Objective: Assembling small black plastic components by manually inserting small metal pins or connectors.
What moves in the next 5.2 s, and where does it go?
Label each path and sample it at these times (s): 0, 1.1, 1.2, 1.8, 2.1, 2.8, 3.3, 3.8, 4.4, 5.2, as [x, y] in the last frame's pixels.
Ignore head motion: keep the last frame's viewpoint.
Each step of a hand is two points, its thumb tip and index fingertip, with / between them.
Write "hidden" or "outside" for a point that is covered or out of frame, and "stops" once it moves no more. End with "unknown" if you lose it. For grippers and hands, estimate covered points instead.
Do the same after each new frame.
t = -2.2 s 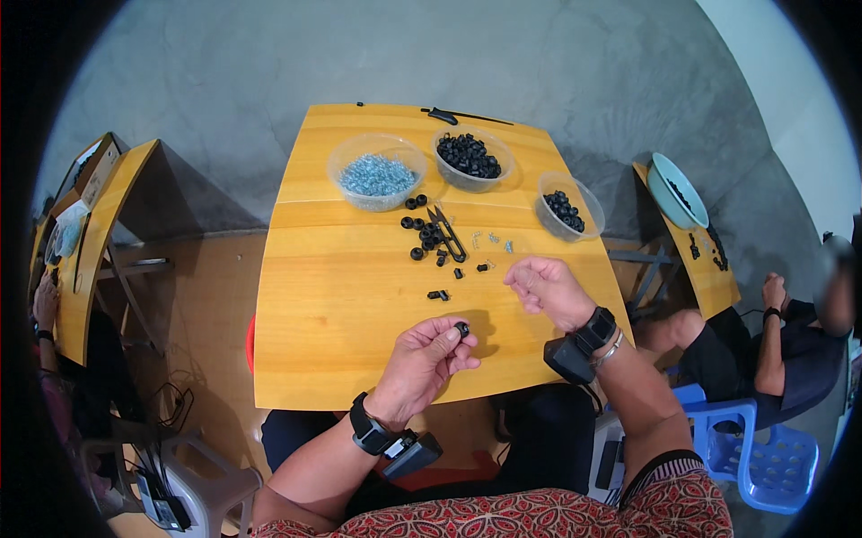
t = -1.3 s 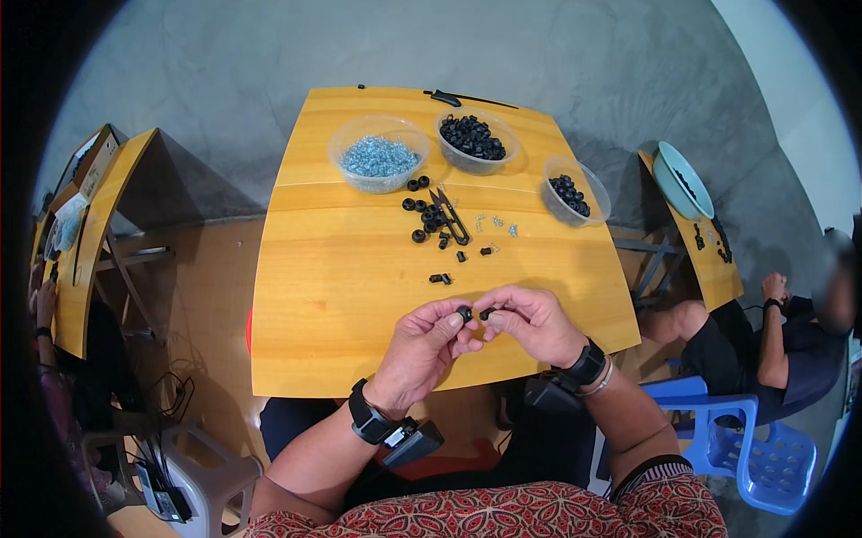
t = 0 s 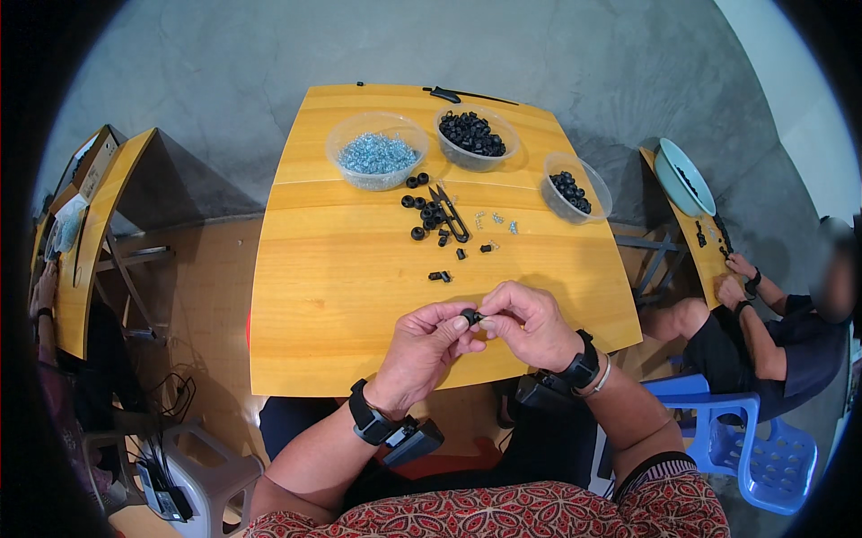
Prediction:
round black plastic cord-lock shell: [469, 316] [473, 326] [473, 327] [480, 325] [478, 325] [481, 334] [519, 383] [535, 425] [570, 460] [578, 485]
small black plastic plunger: [480, 317] [480, 332] [480, 332] [485, 330] hidden hidden hidden hidden [568, 469] [579, 492]
left hand: [461, 322]/[473, 309] [466, 328]/[480, 316] [466, 328]/[480, 316] [471, 326]/[480, 319] [471, 327]/[479, 320] [472, 327]/[472, 299] [512, 394]/[519, 350] [536, 435]/[546, 391] [564, 518]/[587, 407] [600, 514]/[612, 453]
right hand: [483, 323]/[486, 317] [482, 339]/[491, 335] [481, 339]/[491, 336] [485, 338]/[495, 338] [481, 339]/[491, 340] [484, 347]/[468, 321] [520, 394]/[516, 372] [527, 451]/[530, 432] [555, 478]/[558, 456] [561, 496]/[574, 486]

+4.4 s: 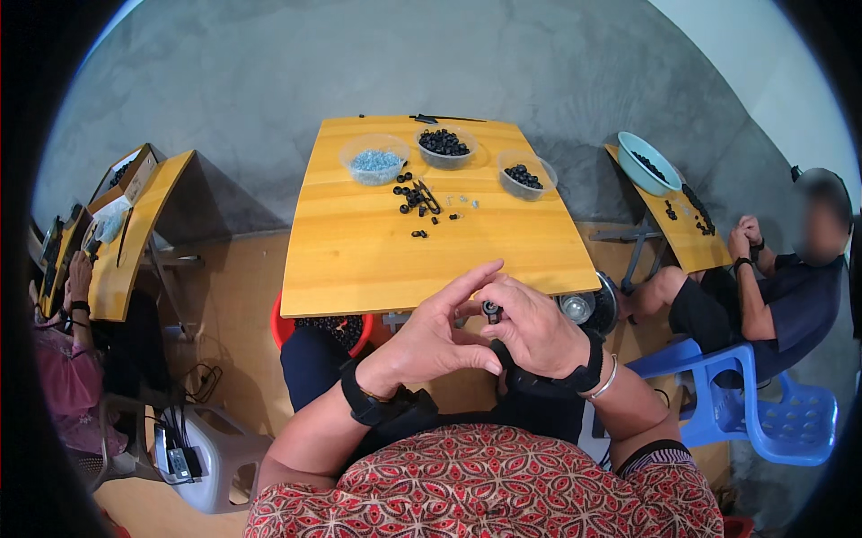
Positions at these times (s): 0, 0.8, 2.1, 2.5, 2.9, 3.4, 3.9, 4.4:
round black plastic cord-lock shell: [492, 309] [500, 328] [494, 305] [493, 297] [498, 319] [512, 333] [512, 316] [516, 294]
small black plastic plunger: [493, 319] [503, 336] hidden hidden [501, 329] [515, 341] [515, 323] [521, 300]
left hand: [500, 369]/[500, 272] [532, 366]/[523, 302] [493, 306]/[497, 321] [493, 298]/[495, 314] [519, 377]/[519, 260] [539, 395]/[545, 307] [540, 367]/[535, 291] [501, 287]/[509, 286]
right hand: [486, 330]/[479, 301] [496, 350]/[489, 317] [489, 327]/[481, 287] [489, 315]/[481, 284] [488, 344]/[487, 310] [499, 356]/[499, 328] [497, 337]/[497, 309] [513, 316]/[496, 277]

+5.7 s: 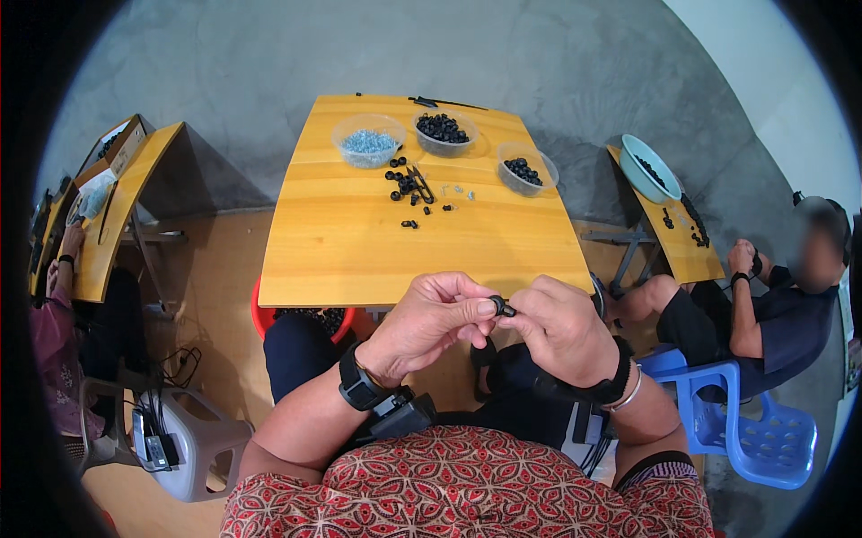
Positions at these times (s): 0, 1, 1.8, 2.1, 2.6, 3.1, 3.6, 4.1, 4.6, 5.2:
round black plastic cord-lock shell: [496, 305] [491, 311] [503, 331] [498, 322] [500, 319] [500, 319] [500, 339] [501, 342] [504, 316] [486, 299]
small black plastic plunger: [509, 311] [499, 322] hidden hidden hidden [501, 331] [503, 349] [504, 351] [501, 328] [497, 300]
left hand: [483, 305]/[493, 300] [486, 313]/[494, 309] [494, 322]/[505, 321] [496, 321]/[509, 315] [497, 320]/[507, 319] [504, 390]/[506, 267] [531, 396]/[540, 316] [533, 393]/[539, 321] [523, 362]/[532, 298] [473, 299]/[483, 300]
right hand: [510, 325]/[521, 316] [492, 338]/[504, 328] [486, 354]/[479, 297] [485, 353]/[479, 294] [485, 345]/[482, 300] [479, 354]/[485, 306] [480, 366]/[485, 328] [484, 365]/[486, 337] [491, 338]/[485, 309] [522, 298]/[509, 284]

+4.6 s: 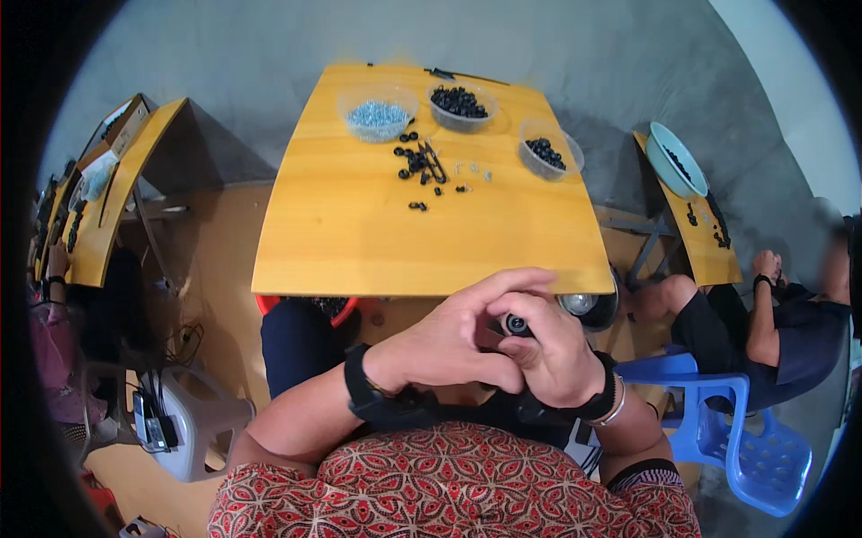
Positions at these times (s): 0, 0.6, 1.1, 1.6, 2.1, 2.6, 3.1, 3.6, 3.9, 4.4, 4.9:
round black plastic cord-lock shell: [516, 324] [497, 305] [502, 313] [490, 294] [491, 260] [572, 156] hidden hidden hidden hidden hidden
small black plastic plunger: [511, 339] [509, 306] [513, 313] [502, 294] [502, 261] [577, 158] hidden hidden hidden hidden hidden
small tangle of metal springs: [488, 175] [488, 175] [488, 175] [488, 175] [488, 175] [488, 175] [488, 175] [482, 179] [479, 181] [474, 184] [441, 218]
left hand: [533, 381]/[550, 306] [481, 304]/[493, 305] [483, 315]/[492, 314] [469, 291]/[481, 300] [472, 256]/[477, 268] [431, 219]/[442, 224] [426, 221]/[437, 220] [434, 228]/[443, 230] [437, 228]/[445, 231] [438, 229]/[448, 233] [431, 222]/[440, 220]
right hand: [499, 348]/[495, 316] [538, 304]/[524, 286] [518, 319]/[516, 310] [523, 300]/[517, 279] [493, 272]/[487, 252] [570, 166]/[570, 158] [516, 172]/[518, 169] [483, 187]/[484, 180] [486, 179]/[477, 170] [476, 188]/[471, 188] [444, 224]/[442, 218]

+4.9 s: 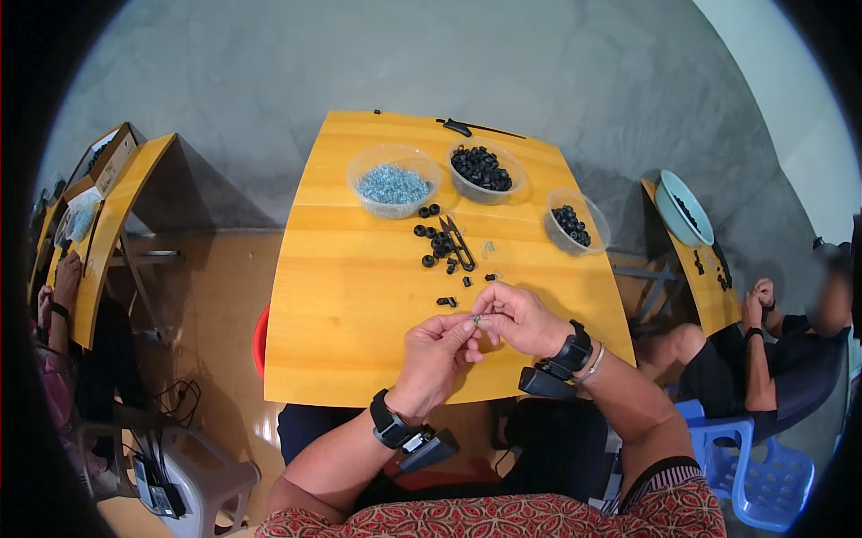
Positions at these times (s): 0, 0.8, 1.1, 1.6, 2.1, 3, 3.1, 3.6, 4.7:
small tangle of metal springs: [477, 320] [480, 325] [500, 288] [488, 312] stops
round black plastic cord-lock shell: [439, 253] [439, 253] [439, 253] [439, 253] [439, 253] [439, 253] [439, 253] [439, 253] [491, 342]
left hand: [464, 324]/[473, 319] [469, 332]/[477, 335] [452, 327]/[431, 304] [441, 323]/[435, 302] [471, 360]/[479, 363] [459, 328]/[472, 323] [458, 327]/[471, 322] [457, 329]/[469, 324] [471, 339]/[496, 341]
right hand: [478, 324]/[475, 318] [485, 325]/[480, 323] [510, 284]/[503, 265] [527, 295]/[520, 280] [475, 309]/[475, 299] [505, 307]/[498, 297] [509, 301]/[502, 291] [458, 256]/[453, 247] [499, 347]/[484, 332]

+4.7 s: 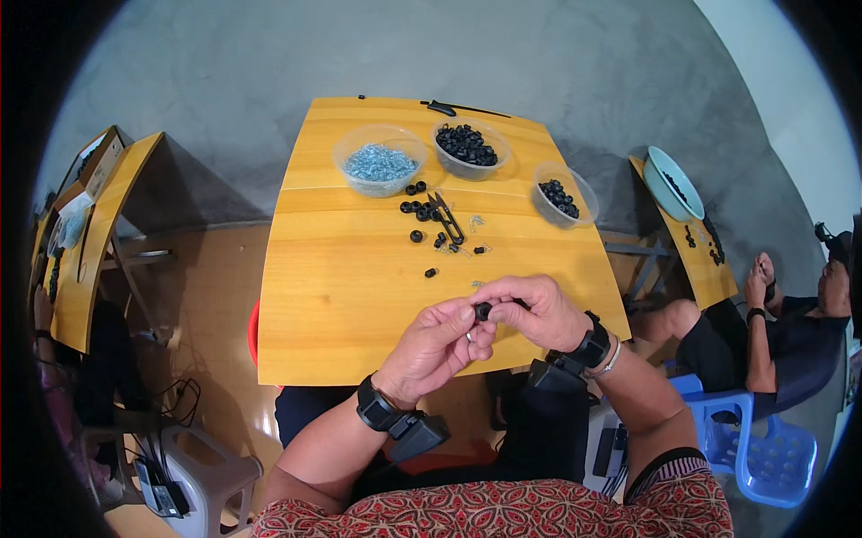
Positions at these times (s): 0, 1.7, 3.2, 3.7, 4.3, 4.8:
round black plastic cord-lock shell: [482, 311] [451, 313] [447, 297] [458, 300] [477, 319] [547, 439]
small metal spring: hidden hidden [480, 281] [471, 304] [476, 317] [539, 423]
left hand: [461, 308]/[487, 310] [458, 319]/[457, 309] [440, 301]/[455, 291] [453, 309]/[460, 294] [463, 322]/[479, 315] [524, 433]/[543, 419]
right hand: [490, 316]/[474, 302] [501, 262]/[506, 252] [484, 282]/[482, 279] [483, 306]/[486, 297] [524, 314]/[522, 309] [613, 405]/[581, 413]

